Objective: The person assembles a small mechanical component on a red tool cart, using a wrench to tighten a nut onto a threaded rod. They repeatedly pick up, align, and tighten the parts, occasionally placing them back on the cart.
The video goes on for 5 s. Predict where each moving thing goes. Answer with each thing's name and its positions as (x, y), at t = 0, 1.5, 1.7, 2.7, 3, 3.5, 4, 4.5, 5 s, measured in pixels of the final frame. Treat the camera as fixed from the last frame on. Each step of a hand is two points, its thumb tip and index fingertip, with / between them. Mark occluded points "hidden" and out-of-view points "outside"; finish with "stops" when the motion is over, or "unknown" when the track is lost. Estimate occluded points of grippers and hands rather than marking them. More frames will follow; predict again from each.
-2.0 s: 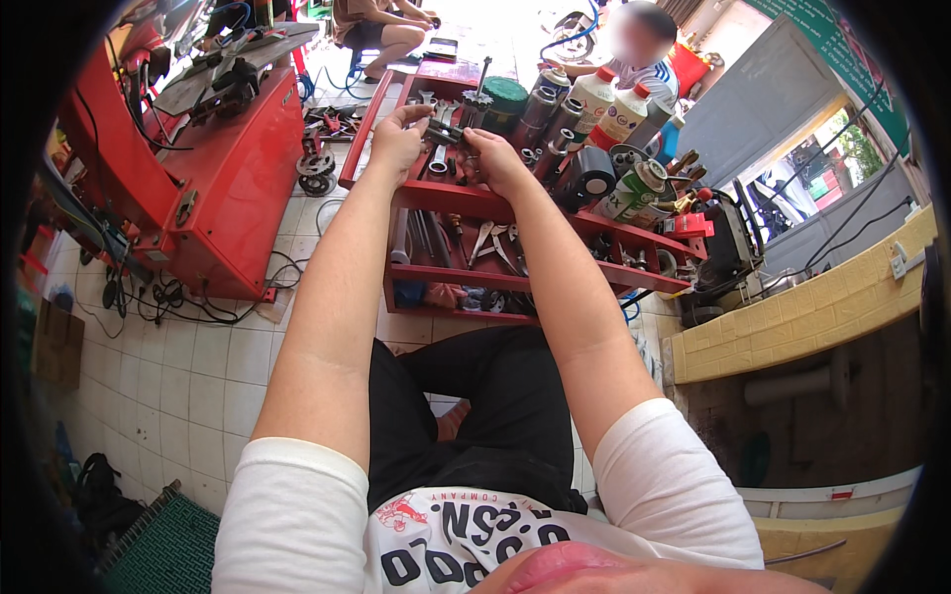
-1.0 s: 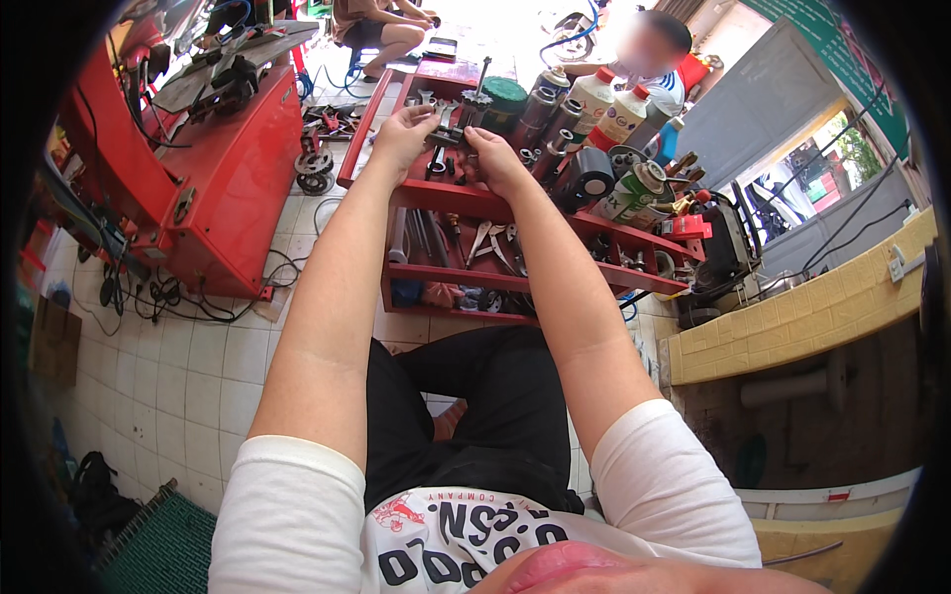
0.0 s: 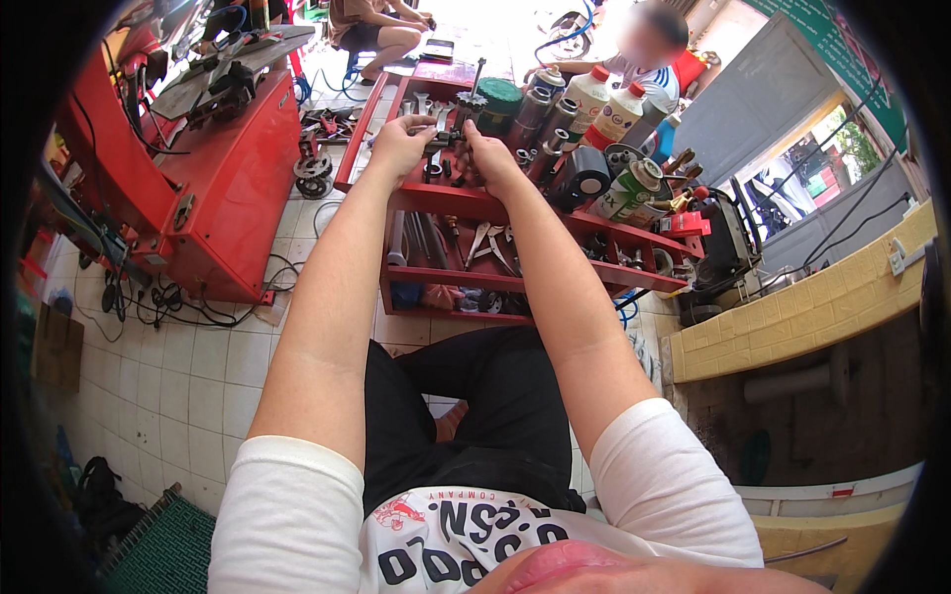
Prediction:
left hand: (435, 129)/(436, 122) (432, 117)/(432, 121) stops

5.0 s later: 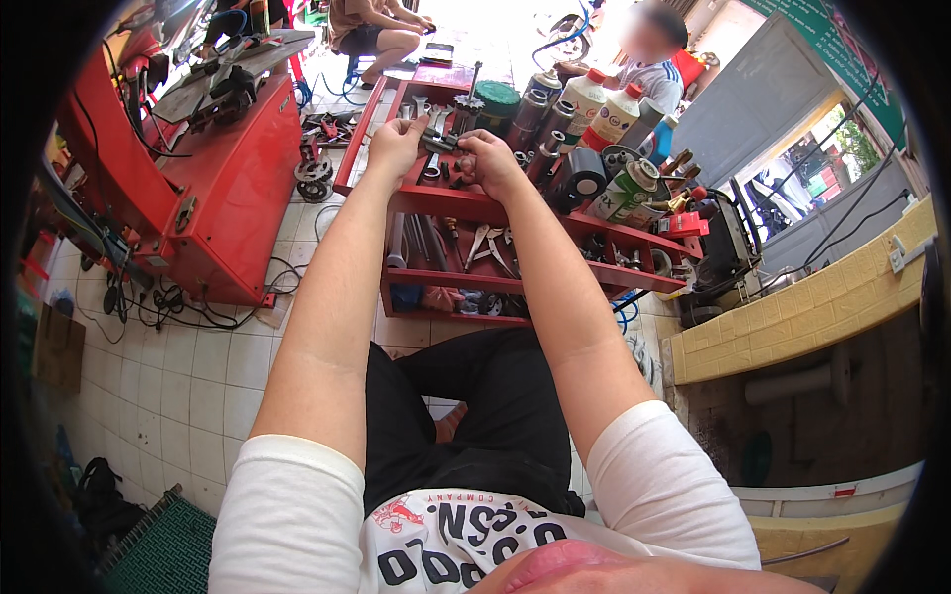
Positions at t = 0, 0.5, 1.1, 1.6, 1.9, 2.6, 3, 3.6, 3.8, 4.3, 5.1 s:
left hand: (426, 116)/(423, 130) (428, 116)/(424, 131) (423, 119)/(419, 134) (413, 115)/(412, 126) (413, 114)/(413, 126) (403, 112)/(407, 125) (414, 114)/(421, 127) (406, 111)/(411, 125) (403, 112)/(410, 127) (410, 114)/(414, 128) (426, 116)/(415, 142)
right hand: (462, 142)/(462, 141) (461, 143)/(462, 141) (460, 146)/(458, 140) (578, 70)/(589, 68) (733, 88)/(722, 85) (522, 154)/(539, 148) (468, 151)/(477, 153) (451, 146)/(460, 147) (445, 158)/(452, 157) (446, 160)/(445, 161) (448, 166)/(452, 158)

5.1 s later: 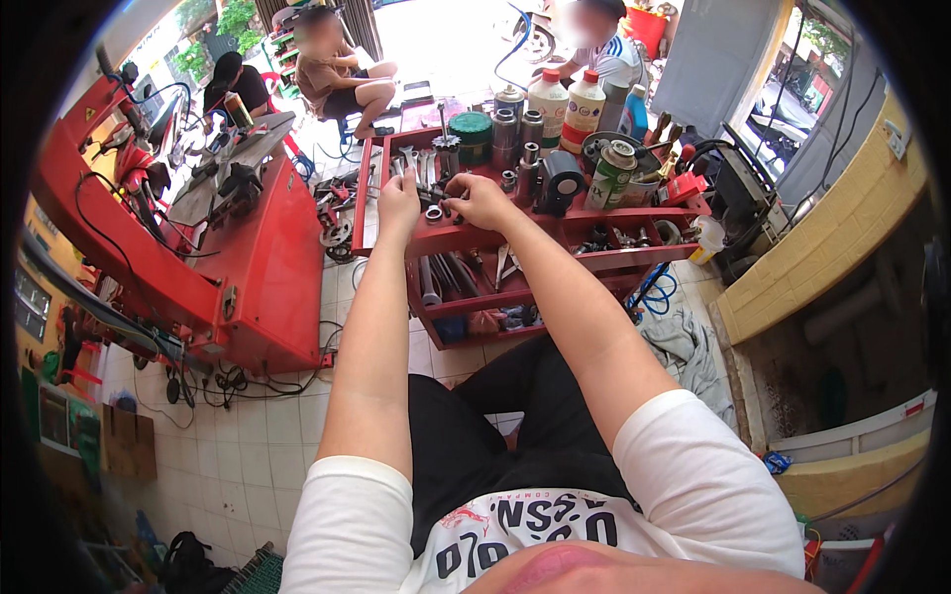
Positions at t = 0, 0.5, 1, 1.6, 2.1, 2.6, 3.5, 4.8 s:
left hand: (413, 166)/(412, 191) (416, 174)/(419, 176) stops

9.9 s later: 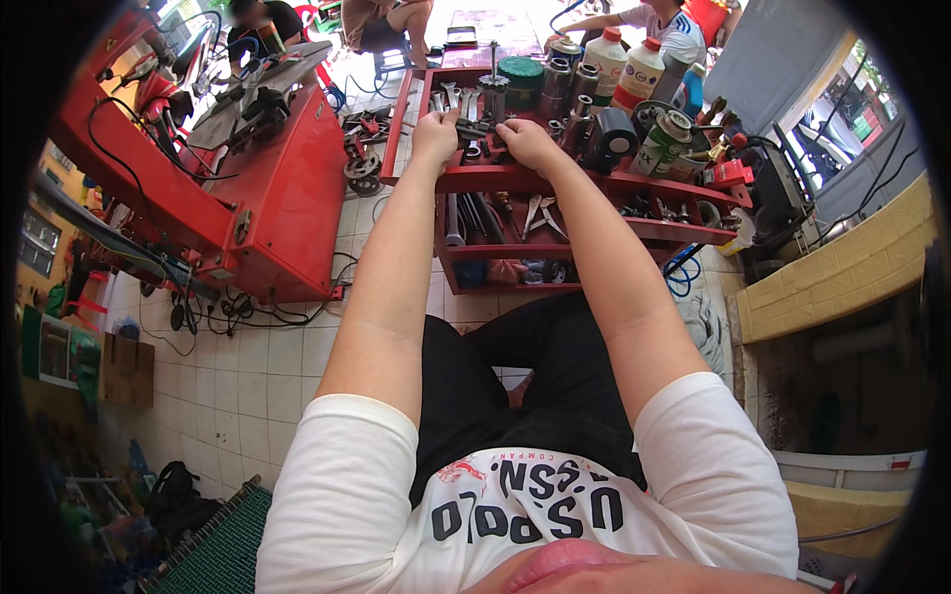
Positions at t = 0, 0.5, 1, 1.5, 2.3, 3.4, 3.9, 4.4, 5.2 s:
left hand: (455, 110)/(457, 121) (455, 111)/(456, 121) (455, 110)/(457, 121) (472, 118)/(468, 119) (472, 125)/(472, 122) (477, 126)/(479, 123) (475, 127)/(479, 124) (473, 125)/(475, 122) (470, 125)/(471, 121)

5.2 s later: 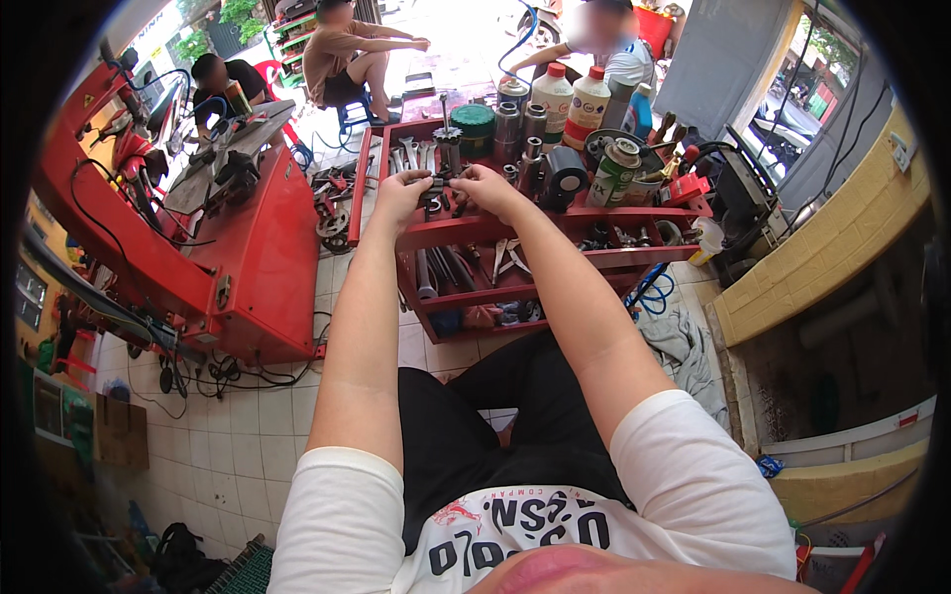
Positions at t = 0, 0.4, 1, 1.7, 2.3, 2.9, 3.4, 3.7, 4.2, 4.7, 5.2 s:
dark metal component with threaded rod: (437, 181) (438, 181) (437, 184) (436, 183) (434, 186) (422, 187) (421, 203) (432, 187) stops
right hand: (455, 177)/(455, 191) (452, 182)/(457, 188) (456, 181)/(457, 187) (459, 177)/(460, 189) (454, 178)/(458, 188) (450, 180)/(454, 186) (432, 209)/(430, 162) (648, 181)/(729, 112) (639, 220)/(811, 215) (479, 173)/(486, 126) (468, 196)/(476, 175)

